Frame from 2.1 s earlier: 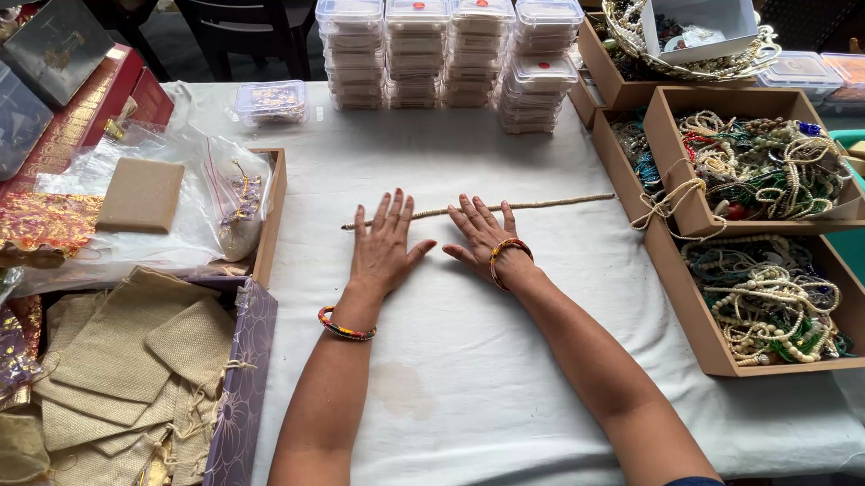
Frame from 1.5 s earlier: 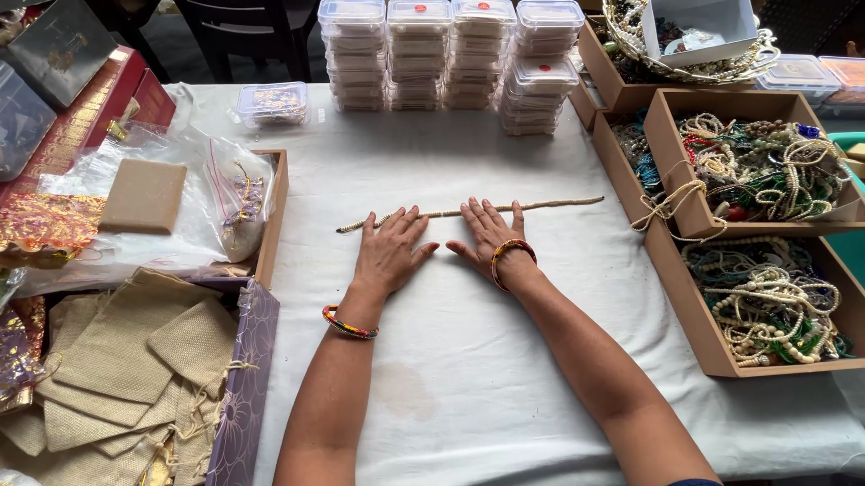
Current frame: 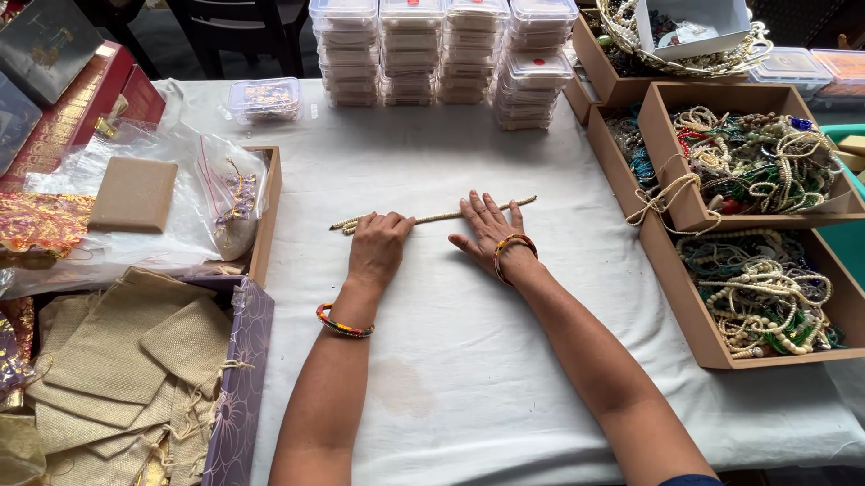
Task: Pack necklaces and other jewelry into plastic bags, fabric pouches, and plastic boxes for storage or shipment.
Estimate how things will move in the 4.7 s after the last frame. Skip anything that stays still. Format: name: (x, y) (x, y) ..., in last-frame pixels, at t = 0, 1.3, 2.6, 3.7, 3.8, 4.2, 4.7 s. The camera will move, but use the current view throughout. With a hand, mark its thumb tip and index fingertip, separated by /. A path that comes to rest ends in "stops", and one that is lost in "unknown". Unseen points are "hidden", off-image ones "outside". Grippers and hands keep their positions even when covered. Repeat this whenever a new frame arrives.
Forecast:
cream bead necklace: (430, 219) (446, 213) (478, 205) (469, 218) (469, 214) (440, 230) (438, 209)
left hand: (405, 228)/(412, 222) (388, 222)/(383, 216) (426, 216)/(424, 210) (449, 242)/(452, 236) (460, 243)/(464, 250) (435, 210)/(441, 200) (431, 210)/(449, 206)
right hand: (450, 240)/(462, 203) (476, 219)/(498, 187) (432, 248)/(442, 199) (467, 223)/(470, 214) (470, 216)/(476, 208) (444, 248)/(446, 245) (450, 238)/(458, 231)

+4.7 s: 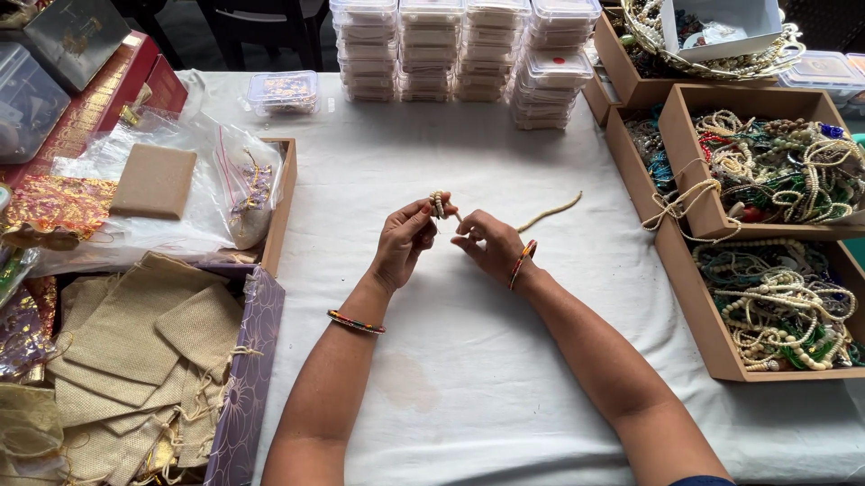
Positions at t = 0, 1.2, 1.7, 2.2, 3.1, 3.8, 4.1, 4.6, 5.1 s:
cream bead necklace: (443, 208) (442, 214) (453, 232) (444, 222) (463, 244) (443, 215) (457, 232) (428, 212) (455, 241)
left hand: (436, 209)/(453, 205) (441, 218)/(440, 214) (447, 219)/(455, 231) (438, 209)/(448, 211) (451, 241)/(462, 249) (445, 214)/(448, 208) (448, 221)/(455, 241) (428, 205)/(437, 203) (455, 227)/(467, 246)
right hand: (455, 237)/(463, 231) (450, 244)/(445, 238) (465, 223)/(465, 217) (456, 236)/(461, 226) (468, 224)/(462, 216) (446, 256)/(449, 247) (460, 229)/(461, 215) (445, 255)/(445, 246) (472, 220)/(478, 216)

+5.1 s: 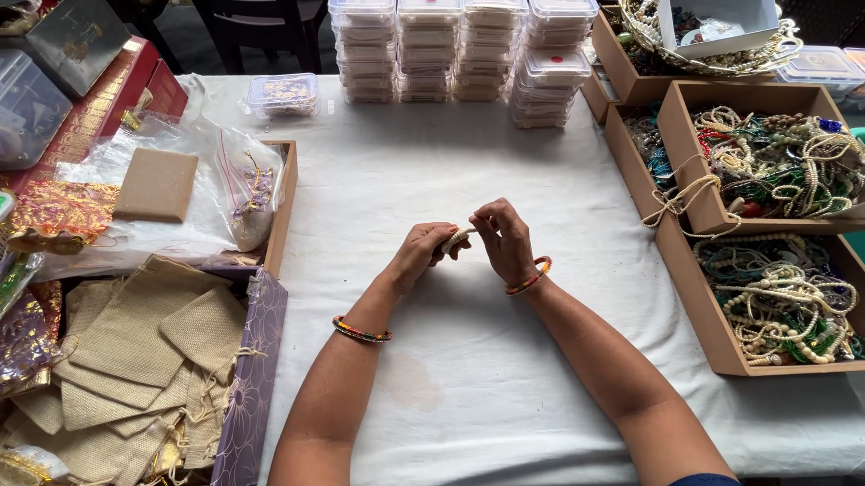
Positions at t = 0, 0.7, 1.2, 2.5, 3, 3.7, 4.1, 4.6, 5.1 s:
cream bead necklace: (454, 240) (429, 206) (447, 222) (459, 225) (456, 227) (454, 222) (449, 219) (440, 218) (435, 215)
left hand: (453, 226)/(466, 245) (416, 200)/(441, 200) (443, 213)/(446, 234) (457, 238)/(452, 206) (455, 228)/(451, 209) (447, 216)/(446, 201) (453, 218)/(451, 200) (432, 204)/(436, 195) (432, 205)/(433, 195)
right hand: (471, 219)/(477, 215) (461, 231)/(459, 226) (452, 241)/(446, 233) (460, 226)/(465, 218) (464, 226)/(469, 200) (448, 238)/(453, 209) (449, 236)/(454, 212) (444, 247)/(463, 180) (446, 234)/(449, 218)

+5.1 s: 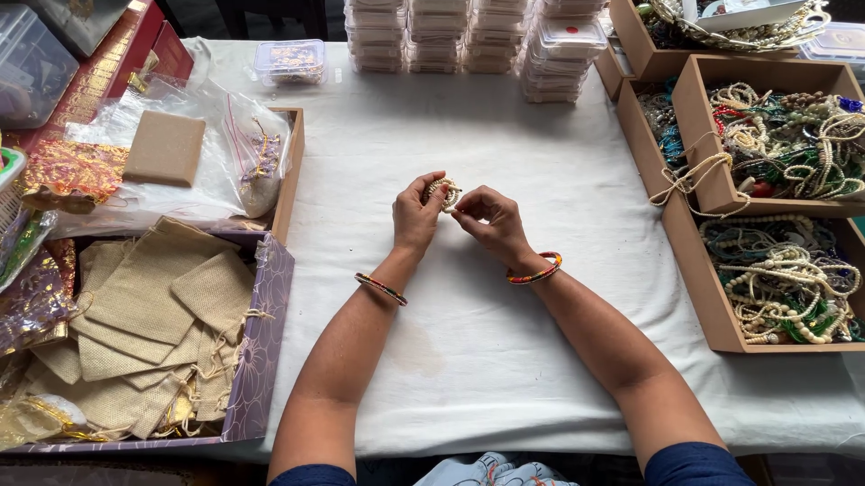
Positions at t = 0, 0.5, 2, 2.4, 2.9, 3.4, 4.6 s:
cream bead necklace: (445, 194) (455, 207) (453, 214) (455, 213) stops
small clear plastic bag: hidden hidden hidden hidden (340, 104) (416, 178) (431, 197)
left hand: (442, 183)/(444, 174) (460, 196)/(467, 190) (275, 160)/(230, 151) (269, 162)/(236, 159) (331, 126)/(325, 113) (436, 197)/(430, 200) (440, 209)/(441, 205)

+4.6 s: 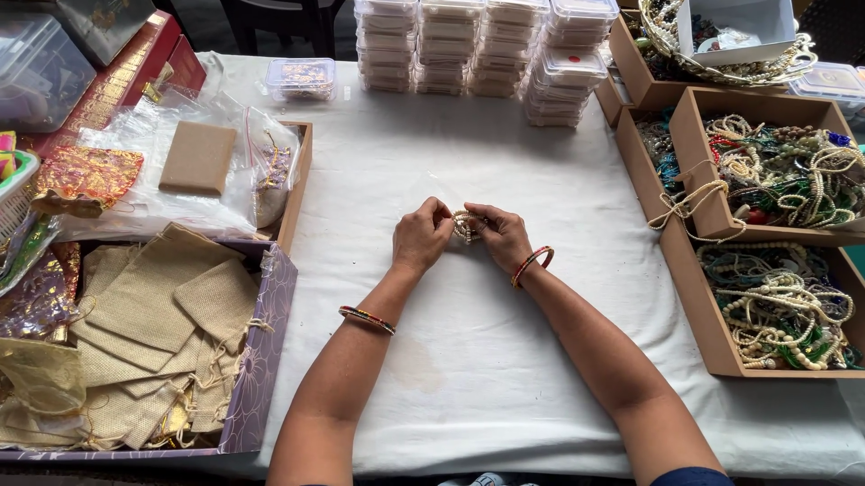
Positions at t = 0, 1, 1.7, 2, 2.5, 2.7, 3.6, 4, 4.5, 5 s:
cream bead necklace: (465, 225) (470, 224) (448, 225) (461, 213) (451, 223) (449, 225) (452, 206) (448, 225) (458, 224) (455, 228)
small clear plastic bag: (435, 208) (438, 200) (453, 220) (472, 195) (460, 209) (465, 212) (452, 205) (447, 216) (461, 213) (459, 219)
left hand: (444, 220)/(445, 216) (464, 228)/(472, 209) (463, 212)/(455, 193) (456, 218)/(455, 190) (435, 197)/(449, 202) (432, 189)/(452, 193) (427, 190)/(424, 171) (441, 219)/(443, 194) (246, 172)/(242, 179) (183, 244)/(176, 233)
right hand: (470, 221)/(463, 206) (479, 217)/(489, 210) (469, 217)/(469, 200) (494, 180)/(497, 184) (483, 197)/(489, 195) (479, 201)/(483, 198) (467, 221)/(466, 201) (466, 209)/(464, 194) (467, 209)/(466, 204) (464, 215)/(464, 208)

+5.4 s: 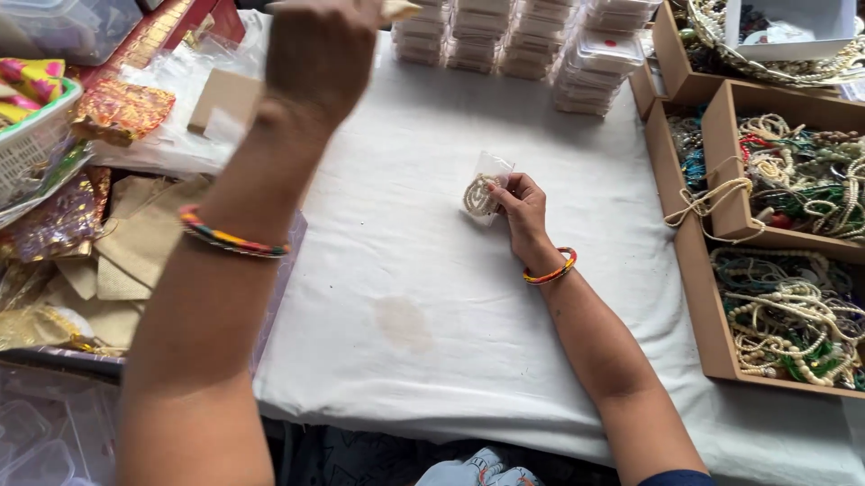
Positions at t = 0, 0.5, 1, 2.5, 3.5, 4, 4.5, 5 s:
cream bead necklace: (481, 194) (494, 183) (470, 200) (473, 188) (463, 185) (464, 185) hidden hidden
small clear plastic bag: (487, 186) (504, 183) (471, 202) (473, 189) (463, 186) (464, 186) hidden hidden
beige burlap drawstring pouch: (354, 9) (451, 147) (447, 142) (451, 148) (444, 146) (444, 146) (440, 144) (454, 140)
left hand: (361, 13)/(356, 13) (456, 186)/(450, 184) (452, 166)/(452, 167) (457, 188)/(473, 174) (456, 186)/(471, 169) (452, 188)/(473, 172) (458, 182)/(469, 164) (447, 185)/(445, 145)
right hand: (490, 185)/(496, 180) (510, 175)/(524, 161) (493, 196)/(502, 199) (484, 222)/(481, 198) (469, 198)/(468, 187) (477, 193)/(470, 184) (462, 183)/(460, 169) (457, 173)/(465, 158)

